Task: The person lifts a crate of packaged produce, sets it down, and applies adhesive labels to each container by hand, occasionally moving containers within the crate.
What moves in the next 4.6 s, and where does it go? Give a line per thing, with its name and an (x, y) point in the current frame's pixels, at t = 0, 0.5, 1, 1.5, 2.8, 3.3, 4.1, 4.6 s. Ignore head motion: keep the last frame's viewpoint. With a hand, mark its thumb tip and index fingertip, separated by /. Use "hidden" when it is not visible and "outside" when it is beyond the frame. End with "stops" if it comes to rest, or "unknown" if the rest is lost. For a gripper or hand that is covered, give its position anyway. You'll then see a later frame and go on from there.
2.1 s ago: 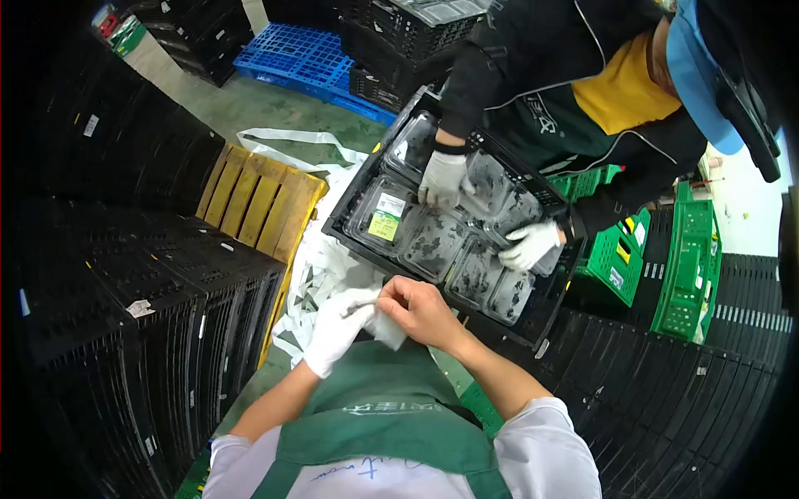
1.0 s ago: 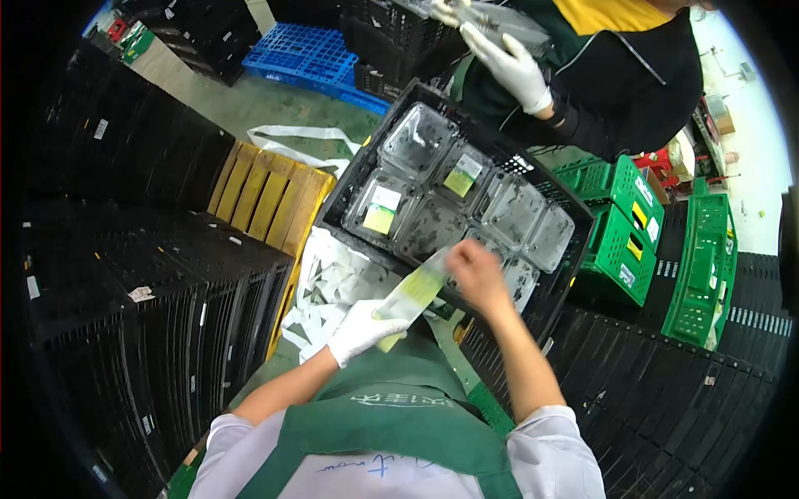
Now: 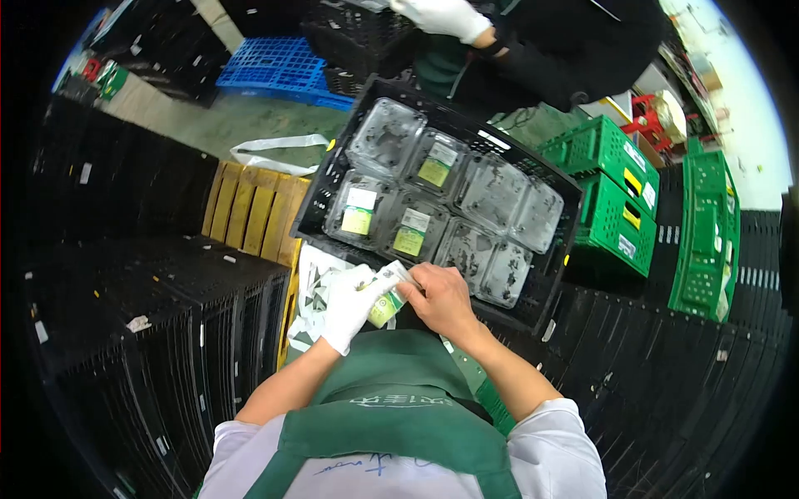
strip of green and white labels: (386, 299) (405, 307) (408, 300) (430, 318) (446, 305) (475, 301) (466, 280) (462, 287)
green and white label: hidden hidden hidden hidden hidden (478, 289) (543, 213) (543, 213)
green and white label: hidden hidden hidden hidden hidden hidden (471, 264) (487, 234)
left hand: (386, 289)/(385, 279) (399, 324)/(397, 324) (412, 308)/(396, 250) (437, 306)/(433, 303) (442, 325)/(442, 305) (473, 298)/(471, 294) (464, 303)/(466, 281) (465, 290)/(461, 285)
right hand: (403, 287)/(413, 288) (464, 262)/(478, 241) (429, 296)/(435, 291) (444, 306)/(448, 301) (474, 278)/(477, 279) (506, 271)/(510, 268) (484, 250)/(481, 244) (505, 221)/(511, 218)

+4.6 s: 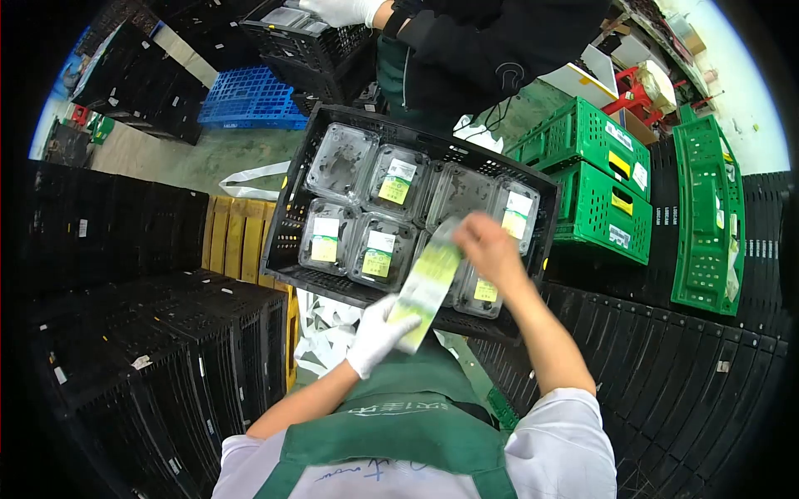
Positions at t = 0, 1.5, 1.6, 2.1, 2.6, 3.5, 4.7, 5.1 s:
strip of green and white labels: (415, 312) (303, 326) (299, 328) (291, 325) (299, 332) (325, 319) (322, 324) (322, 326)
green and white label: (439, 253) (465, 201) stops
left hand: (417, 315)/(415, 309) (301, 341)/(304, 332) (300, 345)/(304, 338) (291, 339)/(296, 331) (300, 347)/(305, 336) (327, 336)/(334, 330) (326, 343)/(331, 337) (325, 343)/(332, 337)
right hand: (454, 239)/(463, 234) (339, 166)/(349, 135) (343, 153)/(347, 124) (447, 303)/(454, 299) (437, 301)/(436, 296) (425, 300)/(428, 298) stops

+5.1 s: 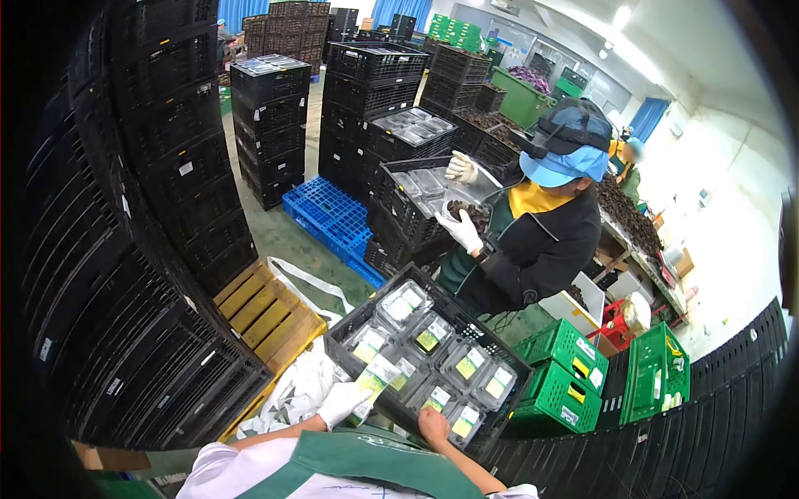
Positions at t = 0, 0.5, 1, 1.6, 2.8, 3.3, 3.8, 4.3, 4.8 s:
strip of green and white labels: (371, 383) (373, 382) (372, 381) (372, 381) (380, 378) (385, 399) (399, 409) (371, 396) (368, 396)
left hand: (369, 393)/(370, 395) (371, 392)/(370, 393) (369, 392)/(368, 393) (369, 392)/(369, 393) (377, 387)/(380, 385) (390, 385)/(392, 379) (409, 399)/(409, 383) (363, 410)/(365, 410) (363, 409)/(363, 416)
right hand: (425, 410)/(425, 414) (425, 410)/(425, 414) (425, 410)/(425, 414) (425, 409)/(425, 413) (414, 381)/(420, 368) (398, 388)/(400, 393) (410, 393)/(414, 391) (437, 335)/(449, 329) (439, 335)/(446, 322)

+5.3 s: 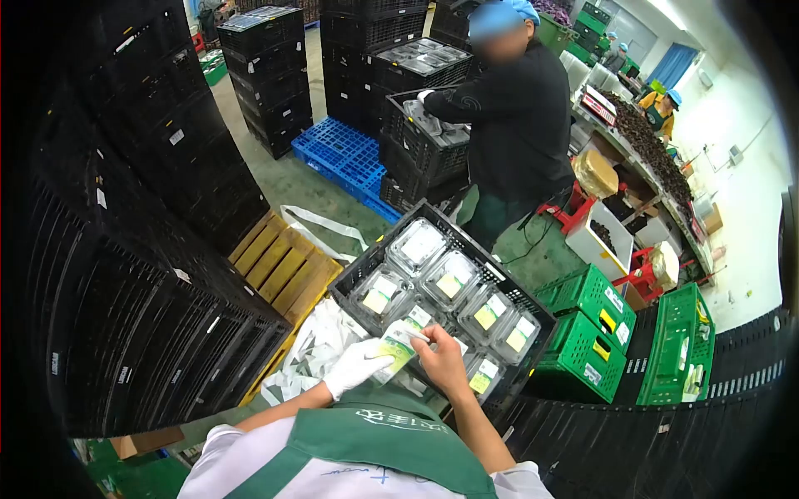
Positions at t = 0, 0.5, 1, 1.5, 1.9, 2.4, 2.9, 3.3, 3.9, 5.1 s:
strip of green and white labels: (395, 351) (379, 363) (380, 374) (367, 398) (341, 373) (366, 368) (378, 358) (388, 364) (397, 367) (407, 373)
green and white label: hidden hidden hidden (407, 316) (379, 297) stops
green and white label: hidden hidden hidden hidden hidden (393, 330) (423, 329) stops
left hand: (392, 355)/(392, 344) (381, 352)/(378, 353) (386, 386)/(394, 351) (373, 389)/(385, 383) (335, 365)/(343, 359) (364, 363)/(368, 359) (371, 363)/(373, 358) (392, 354)/(391, 349) (393, 369)/(393, 368) (401, 377)/(404, 371)
right hand: (413, 342)/(420, 338) (389, 360)/(396, 359) (400, 363)/(405, 359) (418, 307)/(429, 305) (379, 293)/(393, 278) (406, 317)/(412, 317) (414, 329)/(425, 315) (408, 352)/(413, 354) (450, 350)/(469, 335) (484, 383)/(504, 364)

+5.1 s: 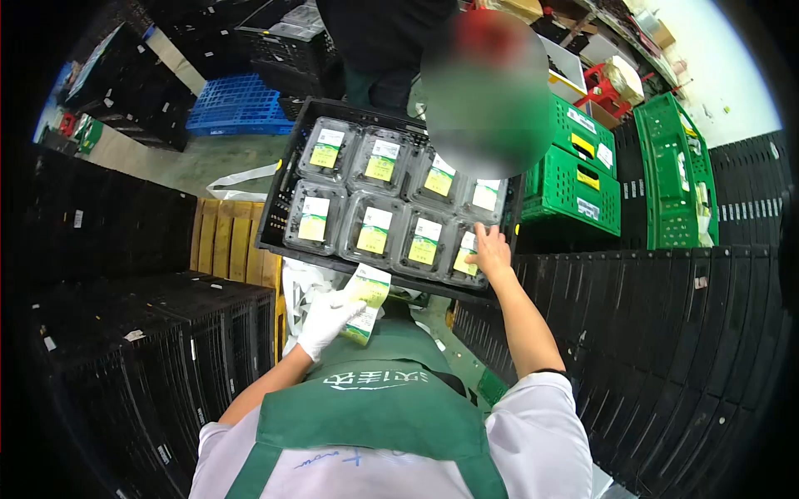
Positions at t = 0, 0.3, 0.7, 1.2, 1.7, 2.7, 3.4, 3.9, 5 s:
strip of green and white labels: (366, 297) (359, 292) (355, 270) (312, 263) (181, 220) (205, 260) (247, 250) (232, 210) (231, 201)
black crate of packaged produce: (397, 200) (397, 201) (397, 202) (379, 188) (240, 161) (232, 220) (226, 230) (231, 233) (224, 238)
green and white label: (486, 193) (486, 193) (486, 193) (454, 162) (240, 115) (251, 187) (243, 261) stops
green and white label: (439, 176) (439, 176) (439, 178) (395, 153) (210, 126) (230, 193) (222, 257) stops
green and white label: (326, 147) (326, 147) (328, 150) (284, 143) (177, 142) (190, 203) (187, 213) stops
green and white label: (381, 160) (381, 160) (381, 162) (323, 147) (189, 135) (211, 200) (183, 251) stops
green and white label: (313, 218) (313, 218) (319, 218) (272, 207) (166, 189) (187, 241) (183, 245) stops
green and white label: (373, 231) (373, 231) (376, 230) (323, 218) (181, 187) (207, 236) (201, 247) stops
green and white label: (424, 242) (424, 242) (426, 242) (384, 233) (203, 187) (226, 232) (219, 248) stops
green and white label: (468, 253) (470, 254) (470, 255) (446, 248) (224, 184) (243, 225) hidden hidden hidden
left hand: (361, 306)/(364, 296) (352, 304)/(352, 296) (344, 248)/(348, 243) (295, 231)/(300, 231) (167, 202)/(170, 202) (195, 255)/(197, 256) (250, 254)/(249, 253) (228, 207)/(228, 210) (219, 192)/(220, 194)
right hand: (469, 261)/(481, 231) (484, 232)/(482, 226) (505, 220)/(505, 221) (499, 201)/(500, 203) (280, 133)/(282, 131) (269, 202)/(271, 200) (269, 240)/(272, 236) (280, 185)/(293, 177) (271, 262)/(269, 266)

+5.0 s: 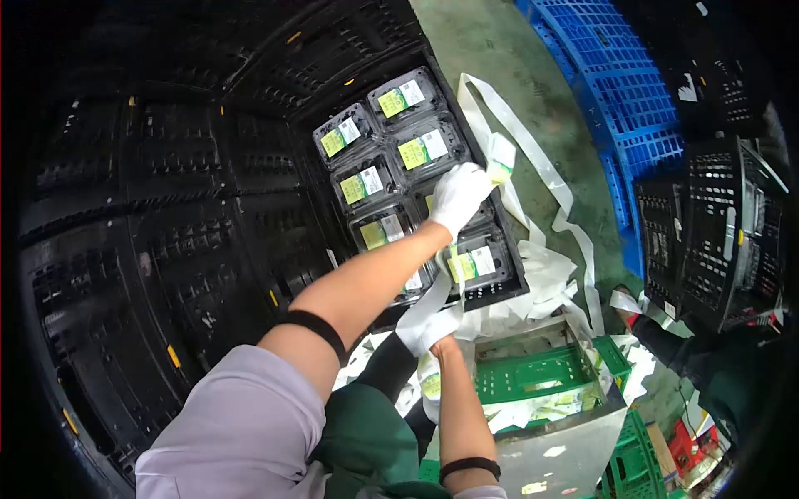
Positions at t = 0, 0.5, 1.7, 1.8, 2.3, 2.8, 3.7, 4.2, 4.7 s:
strip of green and white labels: (481, 193) (494, 376) outside outside outside outside outside outside outside
green and white label: hidden hidden hidden hidden outside (600, 447) (601, 462) stops
left hand: (489, 187)/(485, 186) (490, 384)/(499, 368) outside outside outside outside outside outside outside
right hand: (426, 312)/(418, 307) (420, 447)/(419, 436) outside outside outside (601, 456)/(637, 453) outside outside outside

